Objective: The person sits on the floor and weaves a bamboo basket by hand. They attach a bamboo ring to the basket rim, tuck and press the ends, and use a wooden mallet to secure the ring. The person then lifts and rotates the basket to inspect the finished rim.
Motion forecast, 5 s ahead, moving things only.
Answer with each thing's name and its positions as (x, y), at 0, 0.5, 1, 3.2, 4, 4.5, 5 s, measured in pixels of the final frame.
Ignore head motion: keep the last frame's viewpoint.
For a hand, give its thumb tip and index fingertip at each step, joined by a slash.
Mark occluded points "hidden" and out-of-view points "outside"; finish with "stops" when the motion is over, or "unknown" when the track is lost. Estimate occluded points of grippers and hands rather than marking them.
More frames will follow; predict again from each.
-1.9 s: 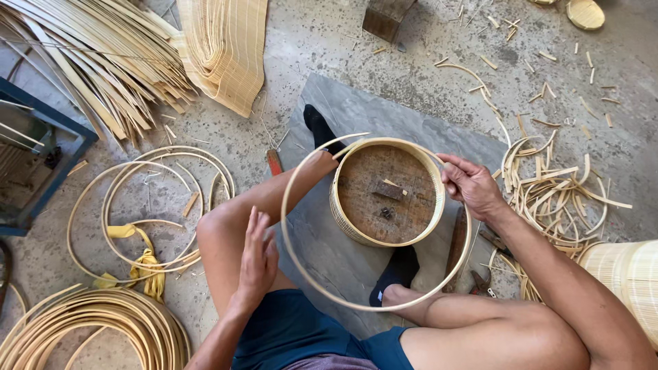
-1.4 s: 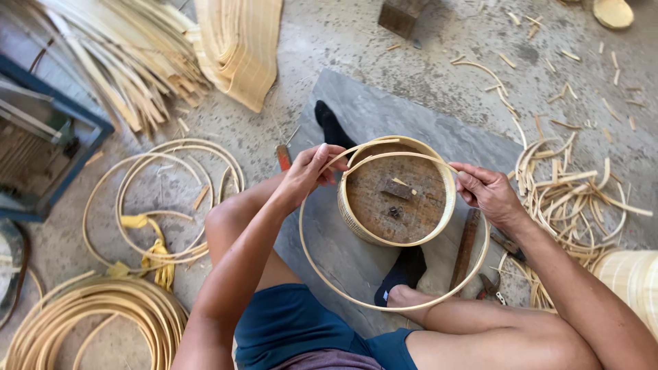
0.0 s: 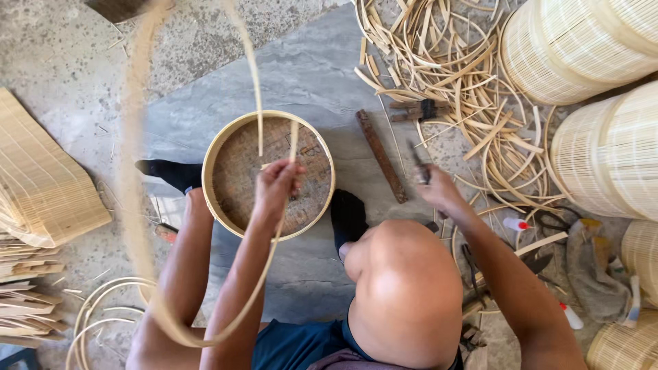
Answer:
thin bamboo ring strip: (154, 293) (585, 264) (599, 235) (238, 224) (308, 217) stops
metal pruning shears: (421, 168) (383, 170) (437, 185) stops
left hand: (291, 167)/(295, 164) (362, 175)/(367, 165) (317, 156)/(318, 147) (236, 134)/(234, 129) (234, 131)/(229, 125) (237, 128)/(230, 123) (242, 125)/(230, 124)
right hand: (419, 182)/(422, 169) (380, 187)/(385, 176) (542, 120)/(480, 131) (244, 126)/(241, 130) (238, 178)/(242, 162) (234, 168)/(234, 154) (232, 168)/(225, 161)

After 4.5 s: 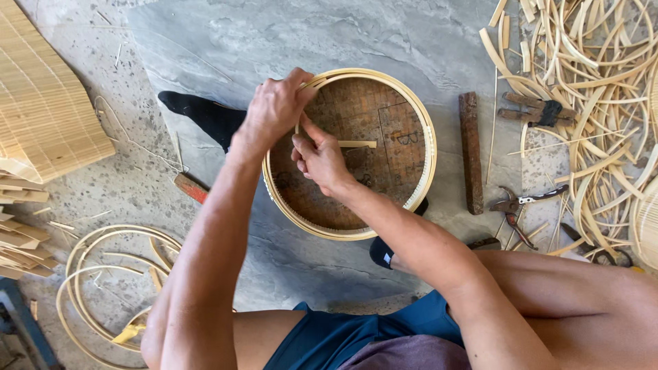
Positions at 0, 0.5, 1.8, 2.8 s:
thin bamboo ring strip: (380, 228) (381, 226) (609, 318) (383, 57)
metal pruning shears: (520, 207) (520, 207) (467, 195) (458, 177)
left hand: (314, 89)/(306, 77) (321, 84)/(305, 78) (427, 180)/(427, 185) (393, 112)/(402, 107)
right hand: (295, 140)/(295, 117) (291, 137)/(283, 126) (463, 210)/(463, 195) (455, 195)/(458, 169)

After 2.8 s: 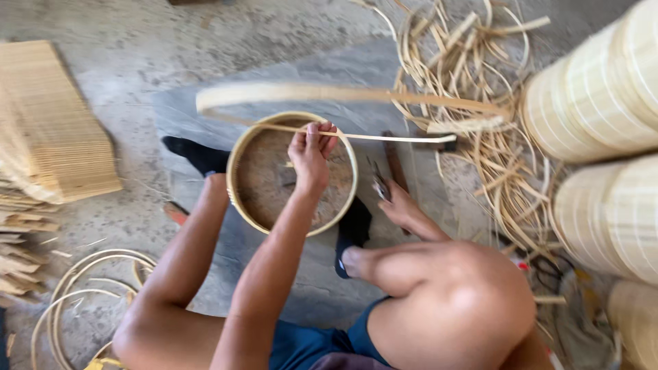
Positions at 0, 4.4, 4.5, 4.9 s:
thin bamboo ring strip: (298, 95) (307, 222) (305, 212) (305, 213)
metal pruning shears: (379, 184) (429, 158) stops
left hand: (311, 128)/(319, 127) (279, 138)/(279, 129) (280, 133)/(280, 122) (284, 129)/(279, 125)

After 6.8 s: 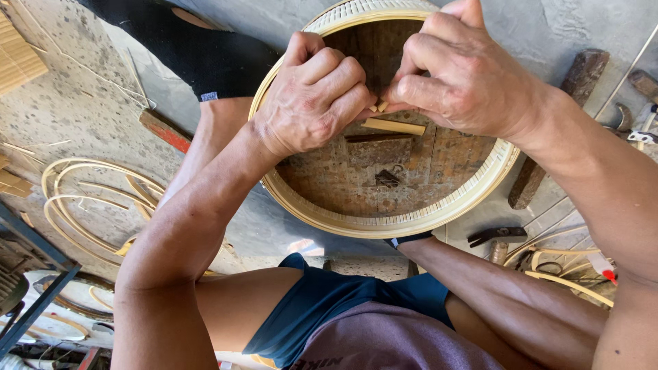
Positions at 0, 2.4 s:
thin bamboo ring strip: (380, 230) (368, 235)
left hand: (363, 110)/(355, 98) (339, 69)/(349, 62)
right hand: (387, 109)/(406, 100) (402, 69)/(413, 73)

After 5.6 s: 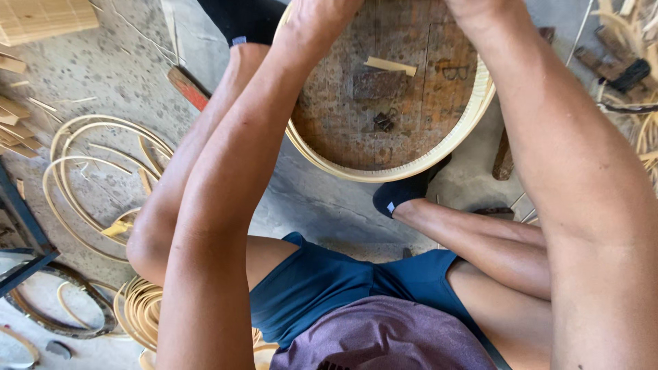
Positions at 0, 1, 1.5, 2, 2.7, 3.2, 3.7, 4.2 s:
thin bamboo ring strip: hidden hidden (373, 171) (381, 168) (357, 152) (375, 147) (379, 132) (379, 128)

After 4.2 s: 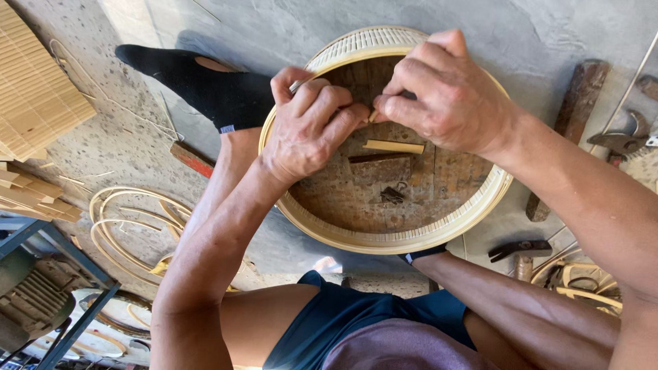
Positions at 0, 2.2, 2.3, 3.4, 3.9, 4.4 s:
thin bamboo ring strip: (380, 247) (364, 254) (358, 247) outside outside outside
metal pruning shears: (629, 144) (629, 144) (629, 144) (594, 171) (561, 250) (567, 257)
left hand: (359, 126)/(360, 114) (307, 83)/(304, 52) (299, 70)/(307, 46) (443, 210)/(456, 182) (546, 273)/(561, 249) (553, 282)/(571, 264)

